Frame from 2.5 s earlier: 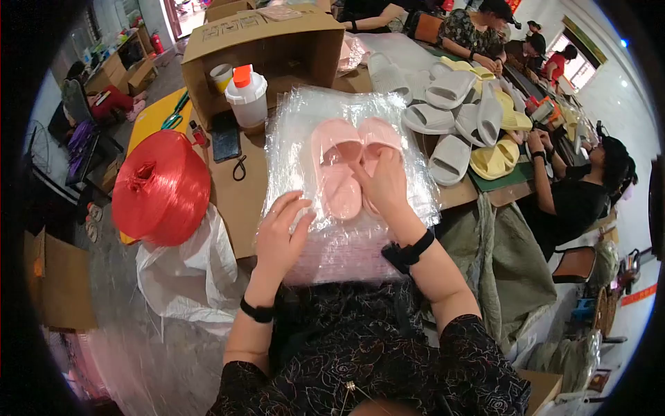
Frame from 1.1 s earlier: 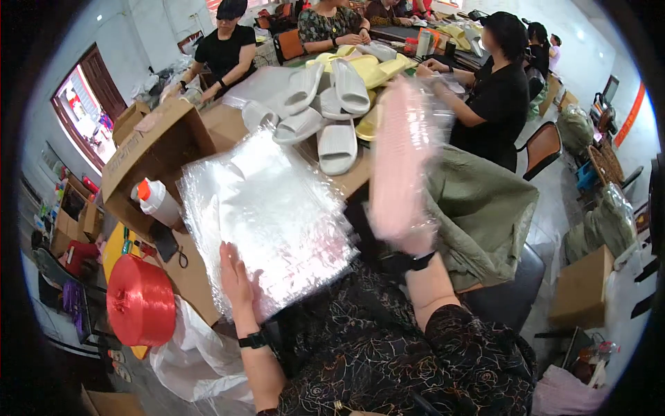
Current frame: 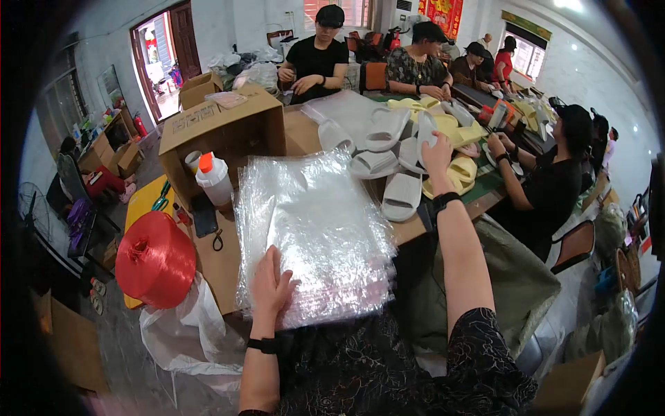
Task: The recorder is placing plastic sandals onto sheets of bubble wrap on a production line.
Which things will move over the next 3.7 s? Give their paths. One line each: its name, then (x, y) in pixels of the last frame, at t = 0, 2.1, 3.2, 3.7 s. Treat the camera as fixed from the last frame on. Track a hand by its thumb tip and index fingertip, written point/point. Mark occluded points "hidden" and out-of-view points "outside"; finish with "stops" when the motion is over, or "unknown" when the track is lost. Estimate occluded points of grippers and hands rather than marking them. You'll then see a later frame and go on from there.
pair of light grey sandals: (419, 144) (308, 238) (308, 239) (318, 236)
left hand: (289, 272)/(271, 249) (290, 272)/(278, 251) (292, 272)/(283, 252) (298, 270)/(286, 248)

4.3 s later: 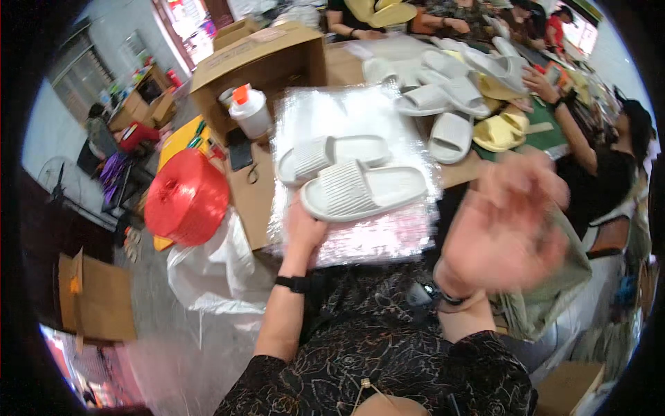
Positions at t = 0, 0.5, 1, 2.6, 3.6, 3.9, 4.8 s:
pair of light grey sandals: (350, 176) (356, 174) (350, 175) (480, 193) (402, 228) (364, 185) (351, 169)
clear plastic bag: hidden hidden (346, 156) (345, 175) (353, 175) stops
left hand: (327, 208)/(316, 186) (331, 207)/(319, 185) (330, 205)/(321, 184) (345, 212)/(346, 191) (380, 207)/(388, 191) (374, 211)/(387, 191) (289, 223)/(285, 196)
right hand: (561, 246)/(565, 211) (496, 163)/(483, 145) (383, 169)/(376, 150) (483, 155)/(473, 144) (406, 219)/(407, 207) (366, 177)/(371, 170) (422, 232)/(415, 222)

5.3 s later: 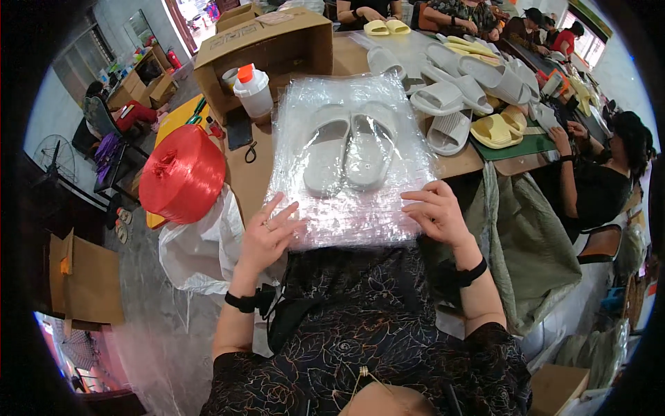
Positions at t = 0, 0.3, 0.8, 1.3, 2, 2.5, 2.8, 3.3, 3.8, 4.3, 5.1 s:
pair of light grey sandals: (348, 148) (348, 148) (348, 148) (348, 148) (348, 148) (351, 141) (348, 141) (367, 133) (526, 227) hidden hidden
clear plastic bag: (350, 161) (353, 160) (354, 148) (352, 144) (352, 140) (350, 137) (347, 136) (357, 130) (523, 233) hidden hidden
pair of light grey sandals: (449, 95) (449, 95) (449, 95) (449, 95) (449, 95) (449, 95) (449, 95) (449, 95) (449, 95) (449, 95) (410, 66)
left hand: (283, 232)/(301, 218) (290, 215)/(297, 213) (298, 176)/(291, 172) (341, 191)/(340, 167) unknown
right hand: (415, 213)/(409, 208) (425, 194)/(421, 196) (420, 158)/(427, 173) (418, 158)/(428, 151) (408, 185)/(415, 164) (338, 140)/(363, 138) (339, 138)/(350, 138) (369, 134)/(373, 135) (512, 215)/(518, 212) (476, 124)/(482, 117) (445, 29)/(436, 26)

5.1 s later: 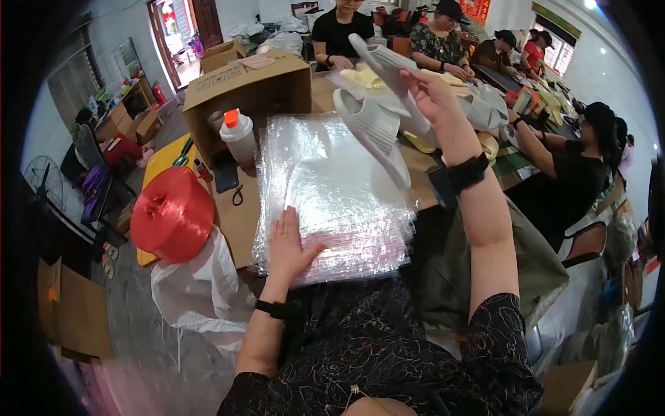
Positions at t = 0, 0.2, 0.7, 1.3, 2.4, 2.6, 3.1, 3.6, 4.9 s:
pair of light grey sandals: (381, 109) (348, 152) (347, 176) (371, 175) (433, 223) (431, 226) (390, 252) (349, 212) (324, 184)
stack of clear plastic bags: (335, 200) (335, 200) (335, 200) (335, 200) (335, 200) (335, 200) (335, 200) (335, 200) (329, 212)
left hand: (322, 244)/(289, 211) (324, 245)/(291, 211) (323, 243)/(291, 210) (326, 244)/(299, 213) (329, 223)/(327, 211) (334, 222)/(334, 212) (327, 208)/(329, 198) (342, 219)/(352, 203) (265, 208)/(260, 200)
right hand: (412, 69)/(405, 67) (364, 107)/(360, 104) (352, 162)/(352, 159) (370, 160)/(379, 159) (450, 215)/(449, 218) (446, 219)/(446, 219) (397, 248)/(406, 246) (353, 204)/(359, 203) (389, 204)/(396, 203)

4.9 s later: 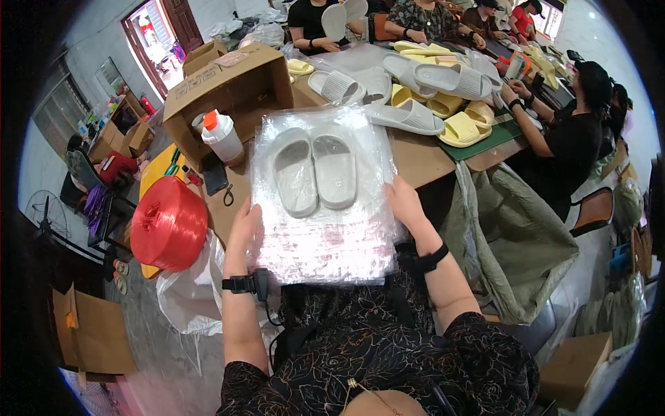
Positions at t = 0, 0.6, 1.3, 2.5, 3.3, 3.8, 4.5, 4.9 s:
pair of light grey sandals: (316, 172) (319, 184) (315, 185) (315, 185) (315, 185) (315, 185) (315, 181) (321, 179)
clear plastic bag: (322, 192) (327, 202) (324, 207) (318, 184) (320, 180) (319, 178) (317, 177) (322, 176)
left hand: (258, 203)/(253, 195) (273, 229)/(255, 214) (288, 271)/(297, 263) (313, 233)/(305, 206) unknown
right hand: (384, 185)/(392, 184) (385, 188)/(386, 181) (403, 223)/(400, 221) (381, 192)/(390, 192) (373, 202)/(392, 175) (343, 213)/(354, 186) (308, 180)/(330, 169) (321, 166)/(330, 168)

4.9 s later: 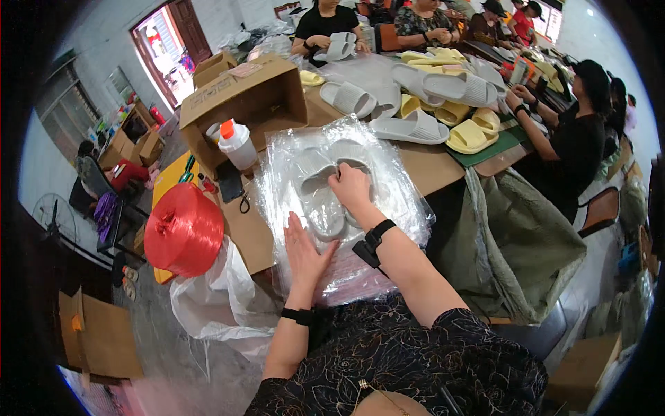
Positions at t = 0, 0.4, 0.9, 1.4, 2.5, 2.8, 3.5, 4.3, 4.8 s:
pair of light grey sandals: (335, 187) (476, 178) (520, 255) hidden hidden hidden hidden hidden hidden
clear plastic bag: (336, 184) (476, 178) (520, 255) hidden hidden hidden hidden hidden hidden
light grey sandal: (409, 129) (409, 129) (409, 129) (409, 129) (411, 113) (402, 116) (334, 38) (347, 171) (347, 175)
light grey sandal: hidden hidden hidden hidden hidden hidden (345, 84) (299, 194) (299, 194)
right hand: (333, 174)/(342, 177) (475, 186)/(472, 178) (504, 245)/(499, 244) (472, 183)/(470, 188) (423, 112)/(435, 125) (422, 117)/(431, 99) (382, 50)/(393, 35) (372, 148)/(362, 135) (314, 189)/(337, 159)

